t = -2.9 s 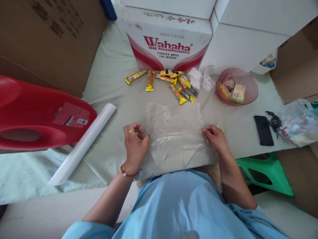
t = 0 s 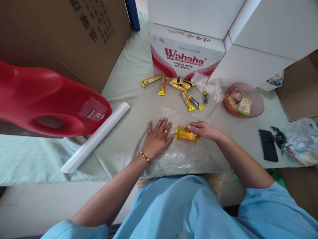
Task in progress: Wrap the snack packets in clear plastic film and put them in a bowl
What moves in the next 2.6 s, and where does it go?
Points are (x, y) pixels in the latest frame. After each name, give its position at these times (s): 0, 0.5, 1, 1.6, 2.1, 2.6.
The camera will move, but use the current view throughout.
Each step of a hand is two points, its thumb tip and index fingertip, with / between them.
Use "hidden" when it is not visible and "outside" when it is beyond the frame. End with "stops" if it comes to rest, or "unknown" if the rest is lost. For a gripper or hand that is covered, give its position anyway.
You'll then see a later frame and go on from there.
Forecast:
clear plastic film sheet: (181, 146) (181, 146) (181, 146) (183, 136) (183, 129) (179, 129)
yellow-orange snack packet: (187, 135) (192, 130) (181, 137) (183, 138) (183, 138) (182, 136)
left hand: (173, 135)/(172, 123) (172, 134)/(172, 123) (169, 133)/(170, 122) (156, 150)/(156, 150) (147, 131)/(148, 124) (181, 142)/(186, 138)
right hand: (187, 125)/(188, 131) (193, 135)/(190, 126) (184, 143)/(181, 131) (208, 156)/(203, 156) (202, 121)/(199, 122) (184, 118)/(183, 117)

